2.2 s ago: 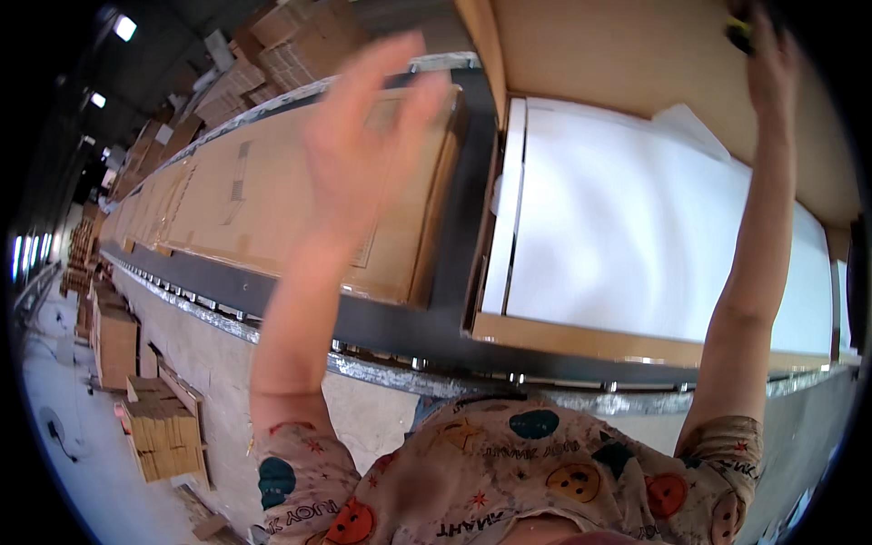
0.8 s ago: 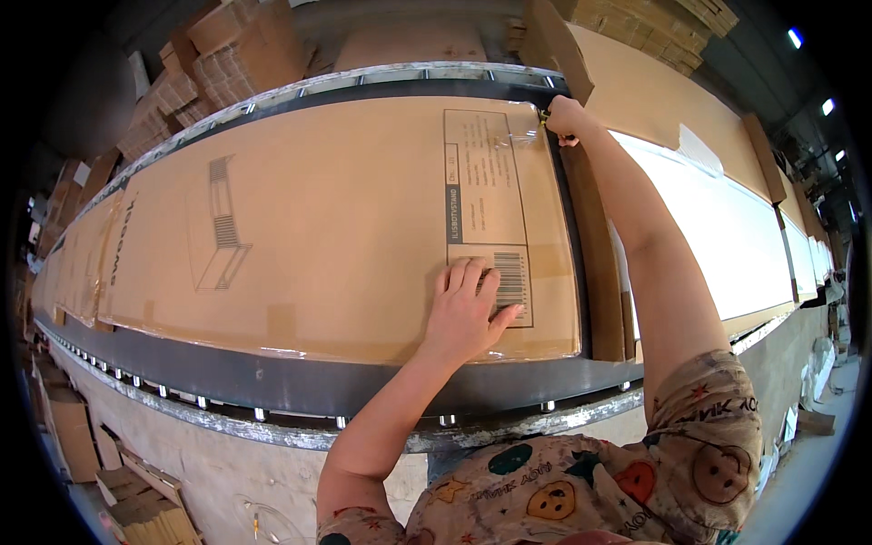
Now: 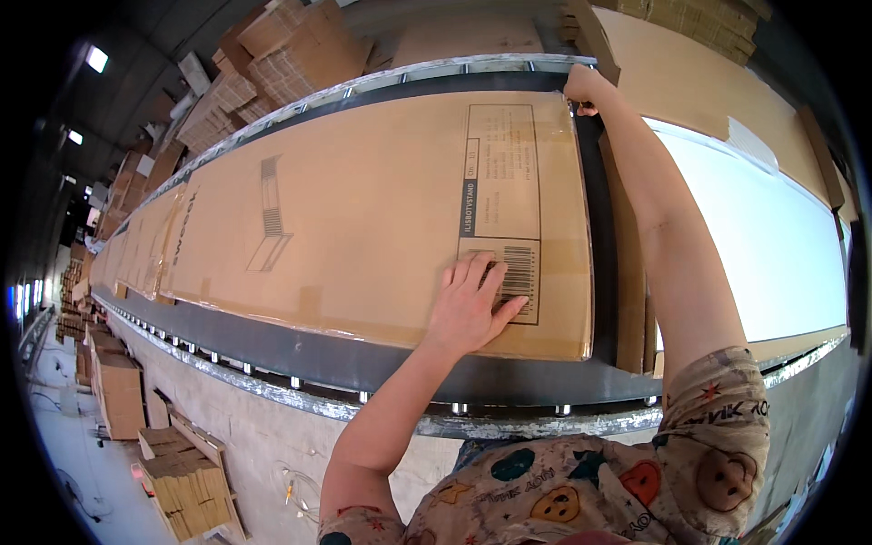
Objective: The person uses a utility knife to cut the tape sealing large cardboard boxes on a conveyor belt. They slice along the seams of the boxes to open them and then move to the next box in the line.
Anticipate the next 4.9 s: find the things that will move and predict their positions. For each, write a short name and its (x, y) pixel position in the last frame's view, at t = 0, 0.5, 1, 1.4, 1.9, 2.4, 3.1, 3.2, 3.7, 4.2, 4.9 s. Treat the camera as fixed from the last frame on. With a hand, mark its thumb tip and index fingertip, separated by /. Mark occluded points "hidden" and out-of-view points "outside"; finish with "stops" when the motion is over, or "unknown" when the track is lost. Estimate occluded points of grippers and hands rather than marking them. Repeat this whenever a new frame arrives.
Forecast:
yellow and black utility knife: (578, 108) (584, 97) (611, 226) (593, 372) (576, 426) (560, 416) (532, 404) (521, 404) (432, 357) (257, 331) (183, 313)
left hand: (520, 298)/(504, 265) (522, 300)/(507, 269) (517, 289)/(502, 263) (529, 291)/(515, 260) (497, 324)/(495, 275) (333, 371)/(320, 359) (327, 447)/(322, 440) (318, 465)/(312, 458) (294, 470)/(292, 468) (220, 416)/(220, 414) (157, 327)/(158, 324)
right hand: (577, 92)/(579, 96) (584, 89)/(587, 93) (608, 221)/(603, 217) (597, 412)/(604, 373) (565, 447)/(587, 428) (559, 433)/(578, 409) (525, 412)/(543, 390) (517, 411)/(531, 392) (432, 356)/(439, 351) (251, 327)/(258, 321) (177, 315)/(188, 305)

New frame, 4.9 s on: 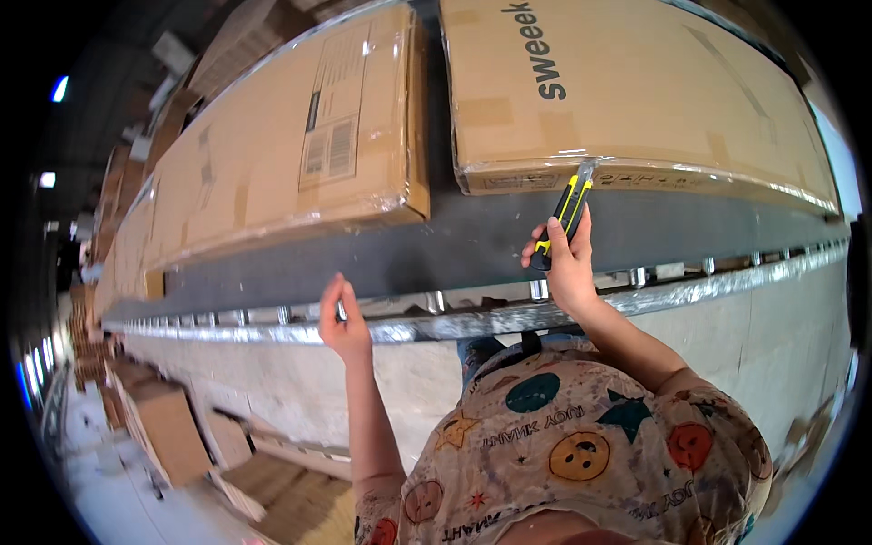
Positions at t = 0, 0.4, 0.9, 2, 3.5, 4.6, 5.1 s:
yellow and black utility knife: (565, 215) (473, 239) (460, 19) (479, 76) (705, 195) (736, 142) (662, 23)
long flat cardboard box: (668, 95) (668, 95) (668, 95) (668, 95) (668, 95) (645, 72) (621, 81)
left hand: (359, 296)/(353, 289) (342, 156)/(338, 148) (355, 165)/(344, 149) (353, 157)/(343, 146) (545, 168)/(523, 118) (646, 125)/(657, 139) (669, 97)/(658, 79)
right hand: (551, 223)/(569, 197) (461, 255)/(486, 222) (471, 29)/(474, 18) (480, 68)/(481, 77) (699, 177)/(691, 174) (736, 142)/(725, 134) unknown

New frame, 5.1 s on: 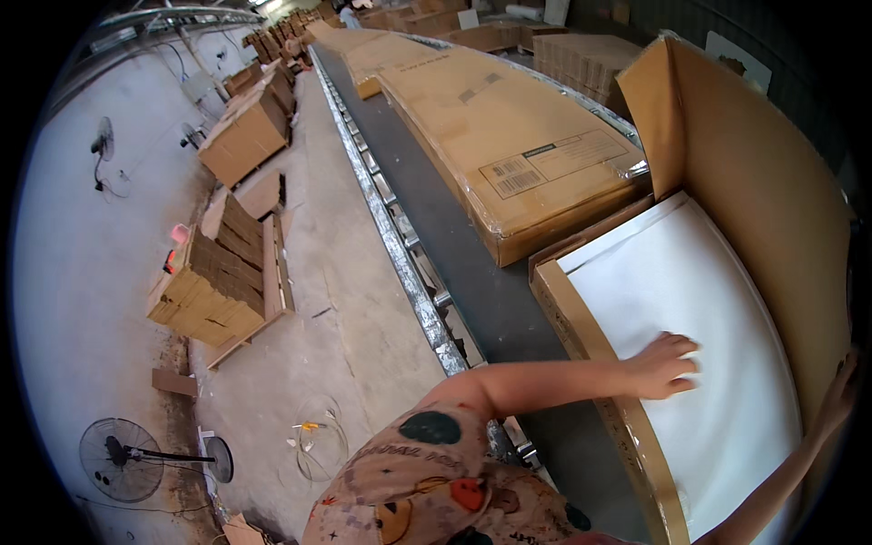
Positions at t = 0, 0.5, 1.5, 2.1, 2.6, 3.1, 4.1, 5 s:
yellow and black utility knife: (766, 364) (790, 290) (610, 463) (510, 348) (631, 199) (612, 208) (573, 228) (492, 271)
long flat cardboard box: (695, 368) (690, 365) (617, 280) stops
left hand: (685, 387)/(695, 369) (639, 378)/(645, 354) (586, 406)/(594, 395) (371, 349)/(373, 346) (367, 249)/(367, 247) (467, 151)/(472, 142) (475, 154)/(482, 142) (483, 156)/(490, 144)

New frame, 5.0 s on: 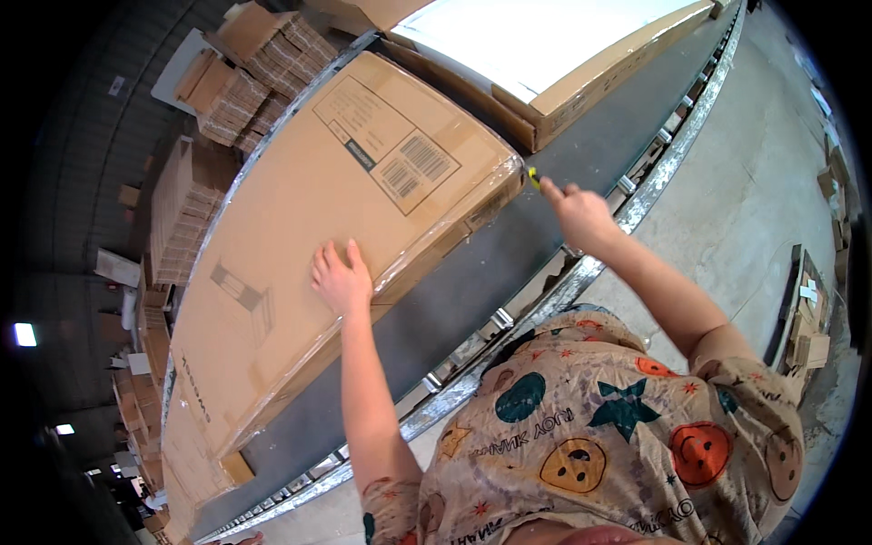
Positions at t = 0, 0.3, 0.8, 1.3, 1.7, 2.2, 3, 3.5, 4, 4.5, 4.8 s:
yellow and black utility knife: (537, 178) (567, 218) (553, 224) (556, 215) (549, 211) (564, 201) (525, 208) (412, 256) (320, 344) (267, 436) (247, 454)
left hand: (353, 240)/(330, 238) (348, 246)/(324, 245) (356, 302)/(320, 287) (349, 306)/(313, 295) (353, 308)/(315, 299) (308, 322)/(312, 309) (330, 322)/(318, 313) (460, 518)/(461, 514) (413, 498)/(413, 494) (312, 523)/(314, 519) (229, 495)/(229, 491)
right hand: (568, 214)/(552, 184) (588, 244)/(582, 216) (557, 238)/(561, 224) (559, 220)/(554, 211) (553, 211)/(545, 212) (565, 222)/(564, 198) (523, 213)/(520, 212) (399, 250)/(402, 256) (305, 343)/(312, 338) (261, 438)/(268, 433) (244, 457)/(250, 454)

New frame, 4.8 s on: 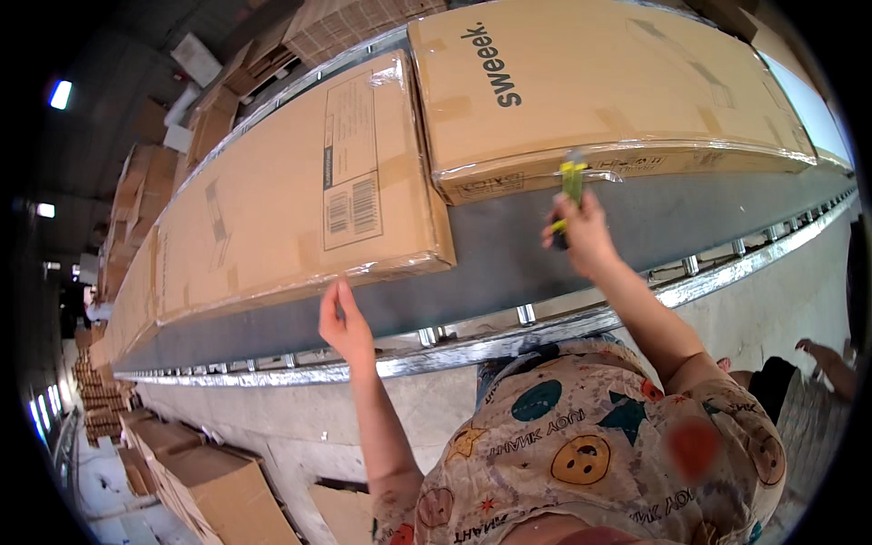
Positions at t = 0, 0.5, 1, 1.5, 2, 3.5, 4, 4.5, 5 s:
yellow and black utility knife: (570, 195) (487, 230) (429, 24) (425, 31) (422, 37) (465, 211) (473, 228) (688, 162) (702, 160)
left hand: (345, 286)/(342, 279) (360, 173)/(355, 167) (379, 173)/(371, 161) (379, 178)/(369, 163) (382, 176)/(371, 164) (440, 159)/(437, 143) (441, 162)/(441, 148) (465, 176)/(437, 148) (521, 174)/(511, 169)
right hand: (558, 196)/(563, 200) (491, 245)/(490, 241) (435, 25)/(432, 19) (411, 19)/(416, 17) (418, 35)/(421, 37) (476, 256)/(480, 210) (485, 276)/(486, 228) (669, 156)/(671, 155) (696, 145)/(690, 144)

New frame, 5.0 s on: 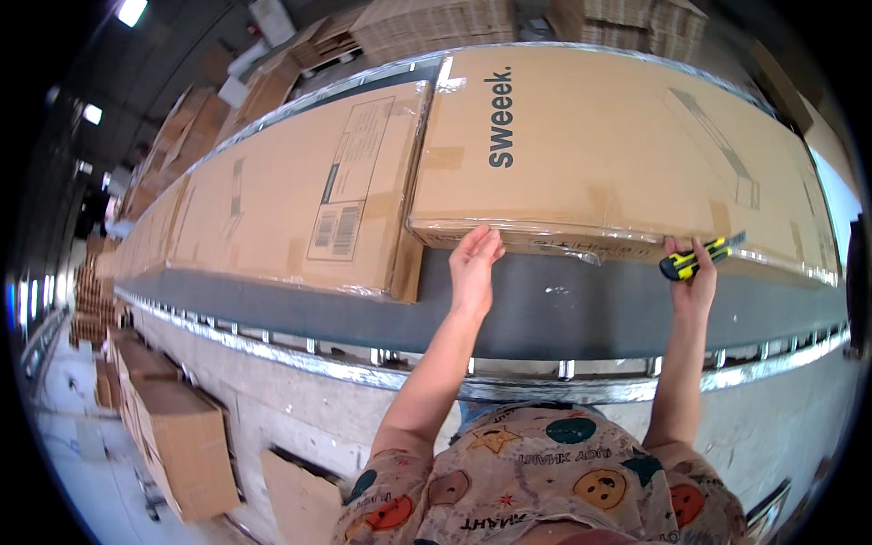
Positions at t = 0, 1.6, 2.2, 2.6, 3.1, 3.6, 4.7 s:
yellow and black utility knife: (700, 258) (744, 200) (489, 302) (427, 198) (450, 81) hidden hidden
long flat cardboard box: (640, 163) (636, 145) stops
left hand: (494, 234)/(489, 226) (391, 212)/(384, 189) (371, 275)/(345, 254) (364, 291)/(343, 263) (317, 258)/(317, 257) (283, 236)/(280, 230) (283, 238)/(280, 232)
right hand: (697, 241)/(693, 237) (727, 214)/(723, 212) (498, 318)/(495, 281) (433, 212)/(440, 188) (455, 82)/(460, 77) (442, 71)/(441, 77) (430, 78)/(431, 81)

